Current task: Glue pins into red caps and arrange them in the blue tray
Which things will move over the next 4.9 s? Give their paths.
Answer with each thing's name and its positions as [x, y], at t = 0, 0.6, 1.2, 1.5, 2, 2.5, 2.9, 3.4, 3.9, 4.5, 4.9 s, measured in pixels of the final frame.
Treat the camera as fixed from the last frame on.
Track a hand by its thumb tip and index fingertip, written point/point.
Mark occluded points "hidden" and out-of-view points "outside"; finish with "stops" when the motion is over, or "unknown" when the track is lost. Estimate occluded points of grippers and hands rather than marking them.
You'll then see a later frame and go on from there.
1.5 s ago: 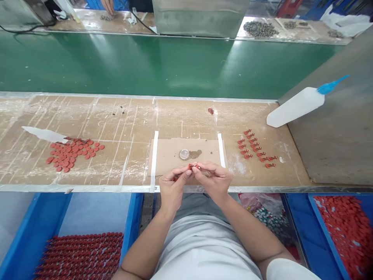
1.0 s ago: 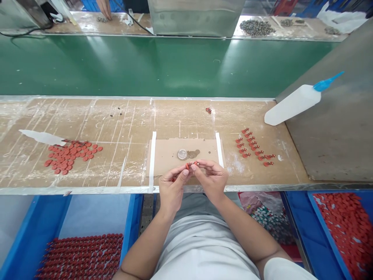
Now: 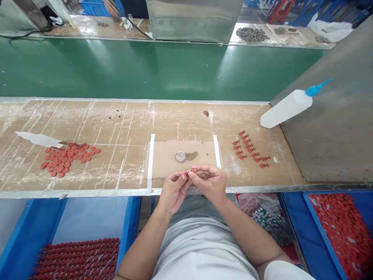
red cap with pin fitted: [190, 172] [225, 163] [249, 162] stops
red and metal pin: [206, 114] [206, 114] [206, 114] [206, 114] [206, 114] [206, 114] [206, 114] [206, 114] [202, 114] [197, 124] [196, 125]
round red cap: hidden hidden hidden hidden hidden [194, 174] [188, 175] [161, 173] [155, 172] [152, 173] [152, 173]
handful of red caps: hidden [179, 184] [188, 182] [189, 183] [192, 187] [188, 185] hidden hidden hidden hidden hidden
left hand: [186, 175]/[184, 173] [177, 166]/[189, 166] [188, 168]/[197, 167] [187, 165]/[201, 164] [189, 165]/[207, 163] [191, 171]/[197, 167] [186, 178]/[187, 171] [159, 176]/[158, 169] [153, 174]/[152, 168] [149, 176]/[150, 169] [150, 176]/[150, 170]
right hand: [189, 175]/[192, 169] [227, 167]/[232, 161] [250, 164]/[254, 160] [250, 168]/[258, 163] [197, 184]/[193, 177] [199, 177]/[199, 163] [189, 177]/[189, 162] [207, 116]/[208, 109] [204, 115]/[202, 115] [200, 118]/[199, 117] [199, 125]/[195, 126]

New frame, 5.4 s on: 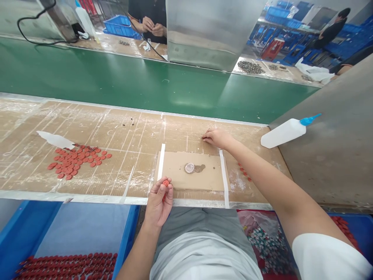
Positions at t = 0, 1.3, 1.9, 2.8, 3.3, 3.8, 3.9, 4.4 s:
red and metal pin: [203, 138] [197, 162] [191, 165] [200, 168] [190, 181] [188, 181] stops
round red cap: [166, 183] [173, 183] [173, 182] [179, 180] [183, 182] stops
left hand: [164, 185]/[164, 179] [171, 187]/[171, 179] [171, 185]/[171, 178] [177, 182]/[178, 177] [182, 185]/[181, 180] stops
right hand: [205, 139]/[202, 139] [198, 164]/[198, 159] [194, 169]/[191, 164] [199, 173]/[201, 166] [190, 188]/[193, 179] [189, 188]/[191, 180] stops

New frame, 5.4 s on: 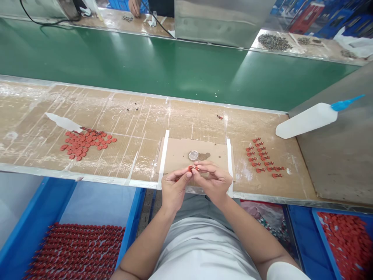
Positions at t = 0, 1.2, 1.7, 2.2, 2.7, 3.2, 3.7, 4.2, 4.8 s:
red and metal pin: [196, 168] [204, 167] [204, 172] [206, 176] [212, 168] [212, 170] [231, 166] [225, 169] [216, 169]
round red cap: [191, 168] [198, 169] [197, 175] [199, 179] [204, 169] [206, 170] [209, 168] [204, 174] [206, 172]
left hand: [191, 174]/[188, 169] [199, 176]/[195, 169] [198, 177]/[194, 174] [200, 180]/[196, 177] [202, 175]/[201, 168] [206, 176]/[204, 170] [209, 171]/[209, 165] [202, 171]/[210, 164] [205, 173]/[208, 163]
right hand: [194, 173]/[197, 169] [202, 171]/[207, 166] [202, 177]/[207, 165] [203, 180]/[206, 170] [209, 173]/[214, 167] [209, 174]/[214, 166] [231, 170]/[236, 166] [223, 174]/[229, 169] [213, 174]/[219, 169]

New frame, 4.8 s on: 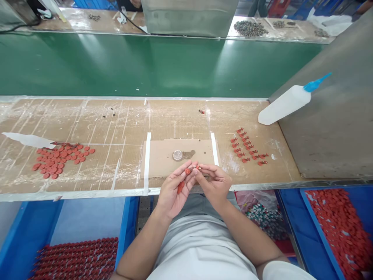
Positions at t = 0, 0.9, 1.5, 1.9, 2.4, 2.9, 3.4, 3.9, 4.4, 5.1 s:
red and metal pin: [198, 166] [197, 168] [193, 169] [190, 170] [193, 171] [192, 170] [192, 170] [188, 174] [186, 173] [184, 175]
round red cap: [188, 171] [189, 172] [186, 172] [183, 170] [181, 173] [182, 173] [182, 174] stops
left hand: [187, 173]/[190, 161] [188, 176]/[188, 165] [186, 176]/[186, 168] [184, 175]/[184, 168] [178, 173]/[181, 169] [179, 174]/[180, 168] [180, 176]/[181, 169] [178, 177]/[181, 171] stops
right hand: [195, 172]/[200, 167] [196, 172]/[200, 166] [192, 174]/[196, 168] [189, 175]/[193, 169] [192, 175]/[197, 169] [192, 175]/[197, 169] [191, 177]/[195, 170] [189, 181]/[192, 173] [188, 180]/[189, 172] [186, 182]/[187, 174]

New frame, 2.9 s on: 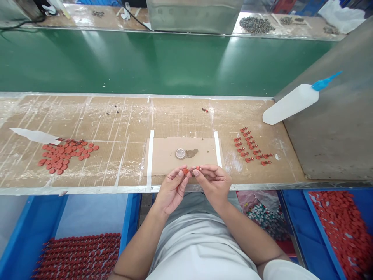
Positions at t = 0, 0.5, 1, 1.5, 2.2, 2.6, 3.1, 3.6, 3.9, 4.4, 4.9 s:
red and metal pin: [195, 169] [196, 168] [191, 172] [189, 172] [188, 173] [187, 174] [189, 180] [190, 176] [190, 176] [193, 176] [197, 174]
round red cap: [185, 171] [185, 172] [185, 174] [184, 174] [183, 174] [183, 174] [185, 180] [185, 176] [185, 176] [188, 177] [190, 175]
left hand: [182, 172]/[183, 167] [183, 174]/[184, 167] [182, 175]/[184, 169] [180, 174]/[184, 169] [181, 175]/[184, 170] [181, 175]/[183, 171] [184, 181]/[184, 173] [185, 178]/[185, 172] [184, 177]/[183, 177] [187, 182]/[186, 176] [190, 181]/[188, 176]
right hand: [196, 173]/[200, 167] [194, 176]/[199, 168] [192, 179]/[196, 171] [191, 178]/[193, 171] [190, 180]/[190, 172] [190, 181]/[190, 174] [191, 185]/[192, 182] [191, 181]/[191, 177] [191, 180]/[191, 177] [192, 178]/[196, 176] [194, 176]/[199, 175]

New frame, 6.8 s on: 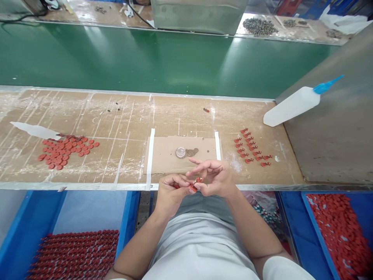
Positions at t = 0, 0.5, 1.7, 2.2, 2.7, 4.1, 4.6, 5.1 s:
red and metal pin: [198, 180] [199, 175] [198, 181] [200, 176] [201, 172] [286, 157] [296, 152] [296, 152]
round red cap: [193, 187] [192, 180] [192, 177] [194, 172] [195, 170] [280, 156] [290, 154] [290, 154]
handful of red caps: hidden [175, 185] [173, 186] [176, 184] [178, 182] [189, 186] [200, 183] [170, 174]
left hand: [194, 190]/[186, 185] [193, 185]/[188, 176] [191, 184]/[189, 177] [192, 179]/[190, 173] [194, 179]/[191, 170] [193, 174]/[200, 172] [198, 162]/[214, 161] [175, 157]/[173, 159]
right hand: [193, 186]/[194, 174] [196, 182]/[202, 173] [196, 181]/[201, 180] [198, 176]/[201, 174] [200, 174]/[202, 171] [283, 158]/[287, 153] [218, 193]/[219, 183] [216, 158]/[216, 143]

